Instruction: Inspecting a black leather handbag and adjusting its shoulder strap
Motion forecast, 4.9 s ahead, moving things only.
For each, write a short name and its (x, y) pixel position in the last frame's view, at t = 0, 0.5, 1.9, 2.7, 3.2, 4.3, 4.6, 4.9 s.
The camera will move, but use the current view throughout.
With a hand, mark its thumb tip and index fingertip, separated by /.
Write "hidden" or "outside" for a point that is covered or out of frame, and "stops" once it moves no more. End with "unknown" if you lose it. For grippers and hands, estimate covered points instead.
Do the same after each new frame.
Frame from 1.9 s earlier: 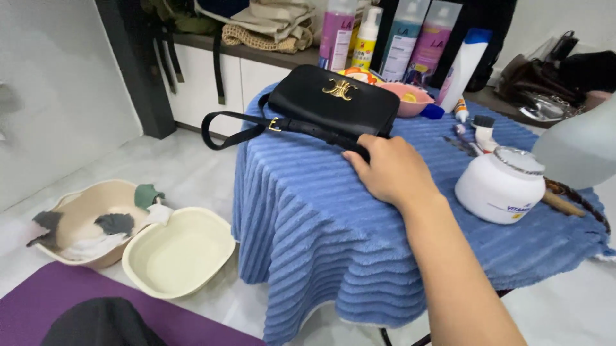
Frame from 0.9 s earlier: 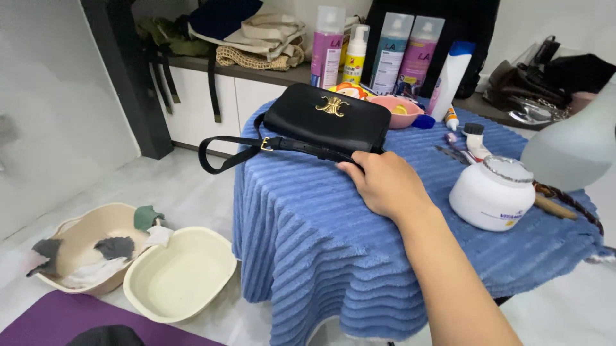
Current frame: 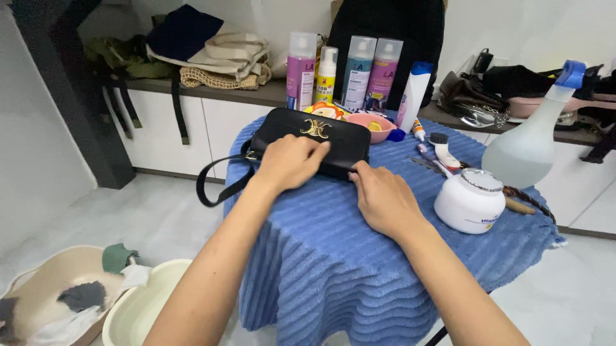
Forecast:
black leather handbag with gold clasp and strap: (313, 140) (308, 139) (307, 140) (304, 140) (307, 142) (325, 166) (326, 158) (327, 156)
left hand: (326, 146)/(318, 163) (314, 145)/(322, 147) (319, 143)/(308, 162) (320, 144)/(313, 162) (302, 128)/(302, 152) (322, 154)/(326, 145) (320, 163)/(327, 152) (312, 166)/(318, 161)
right hand: (356, 175)/(356, 178) (320, 179)/(319, 172) (351, 172)/(346, 181) (329, 168)/(346, 178) (395, 139)/(393, 159) (354, 188)/(347, 179) (335, 171)/(321, 151) (325, 165)/(321, 169)

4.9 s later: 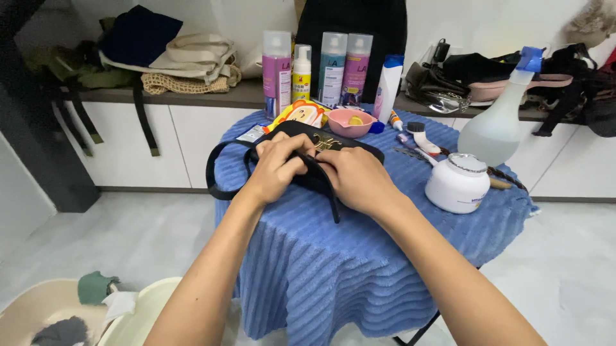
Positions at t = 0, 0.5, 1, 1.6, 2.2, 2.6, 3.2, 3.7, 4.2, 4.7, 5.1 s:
left hand: (310, 166)/(314, 160) (329, 175)/(312, 175) (315, 183)/(322, 173) (311, 186)/(313, 176) (312, 186)/(313, 176) (311, 186)/(313, 176) (319, 186)/(304, 168) (301, 181)/(308, 164) (289, 167)/(302, 162) (284, 165)/(299, 158) (285, 162)/(299, 157)
right hand: (320, 163)/(316, 167) (319, 168)/(325, 177) (425, 152)/(432, 149) (457, 143)/(489, 177) (474, 142)/(475, 163) (462, 135)/(449, 138) (350, 156)/(351, 153) (314, 180)/(312, 176) (356, 186)/(355, 199) (332, 201)/(343, 195) (300, 168)/(300, 169)

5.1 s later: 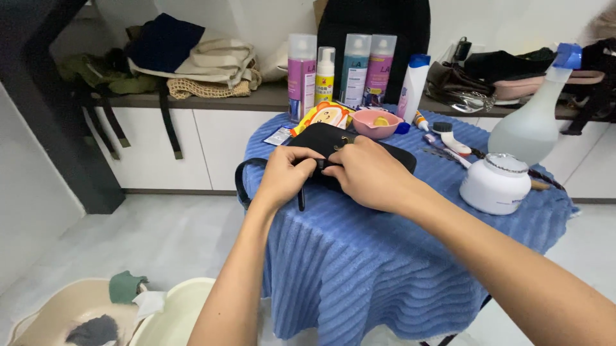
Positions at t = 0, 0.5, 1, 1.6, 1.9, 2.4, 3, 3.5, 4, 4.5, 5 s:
black leather handbag with gold clasp and strap: (342, 155) (348, 163) (342, 167) (347, 164) (347, 164) (342, 167) (348, 165) (347, 162) (345, 163) (348, 160) (343, 160)
left hand: (313, 164)/(326, 159) (313, 164)/(326, 162) (310, 164)/(330, 157) (309, 164)/(326, 164) (308, 163)/(323, 166) (308, 161)/(323, 163) (301, 164)/(314, 168) (302, 164)/(314, 169) (297, 162)/(311, 164) (304, 167)/(316, 172) (298, 163)/(311, 163)
right hand: (330, 170)/(329, 171) (380, 197)/(370, 191) (328, 169)/(335, 181) (376, 192)/(366, 198) (390, 210)/(382, 197) (329, 179)/(337, 180) (387, 219)/(377, 204) (380, 205)/(377, 205) (376, 215)/(368, 200) (384, 199)/(381, 200) (409, 178)/(423, 165)

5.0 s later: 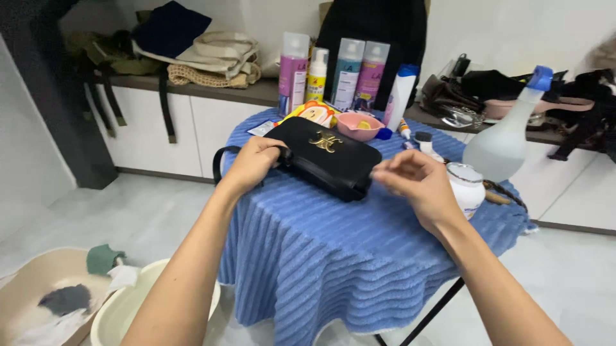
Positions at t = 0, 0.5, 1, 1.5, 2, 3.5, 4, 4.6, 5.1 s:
left hand: (279, 155)/(292, 156) (277, 156)/(287, 161) (277, 157)/(289, 160) (279, 157)/(289, 161) (317, 195)/(317, 186) (322, 186)/(317, 192) (320, 183)/(315, 190) (318, 186)/(310, 192) (317, 187)/(307, 195)
right hand: (374, 177)/(388, 166) (367, 184)/(371, 187) (373, 188)/(374, 192) (357, 193)/(365, 202) (359, 199)/(369, 199) (357, 168)/(358, 158) (351, 175)/(351, 154) (336, 188)/(332, 173) (316, 164)/(316, 164)

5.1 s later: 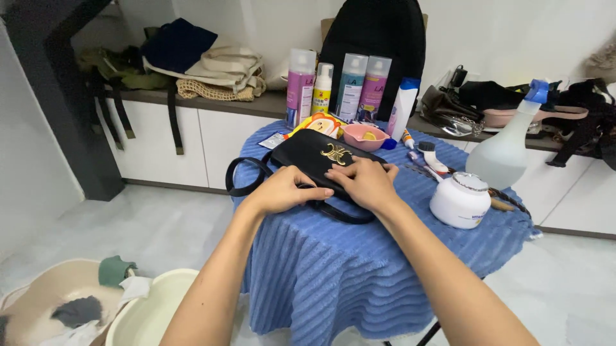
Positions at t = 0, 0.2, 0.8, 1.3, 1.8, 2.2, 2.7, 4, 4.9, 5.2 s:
black leather handbag with gold clasp and strap: (327, 166) (326, 166) (330, 167) (331, 168) (329, 168) (331, 168) (333, 168) (319, 171) (314, 173) (313, 172)
left hand: (331, 197)/(320, 204) (329, 196)/(321, 202) (325, 190)/(320, 199) (322, 188)/(319, 194) (319, 182)/(314, 191) (311, 164)/(310, 175) (308, 150)/(306, 161) (293, 139)/(298, 146) (310, 151)/(311, 166) (309, 153)/(314, 163)
right hand: (328, 175)/(327, 174) (333, 201)/(329, 177) (370, 202)/(361, 180) (365, 202)/(361, 188) (371, 189)/(366, 175) (388, 196)/(384, 186) (375, 205)/(365, 181) (321, 179)/(320, 175) (337, 216)/(328, 178) (332, 214)/(325, 181)

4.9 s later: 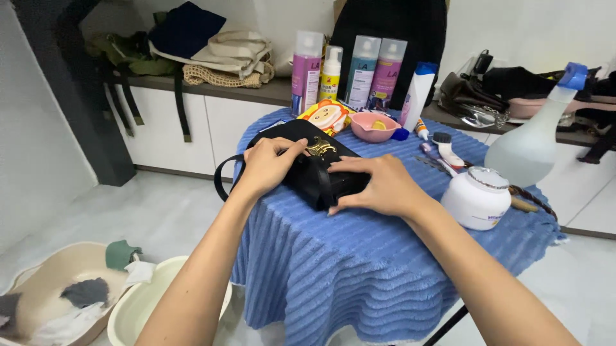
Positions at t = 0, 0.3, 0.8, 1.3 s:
left hand: (307, 138)/(310, 154) (305, 140)/(311, 151) (295, 165)/(304, 189) (294, 152)/(312, 164)
right hand: (334, 209)/(326, 167) (329, 206)/(323, 171) (340, 209)/(328, 188) (343, 208)/(331, 204)

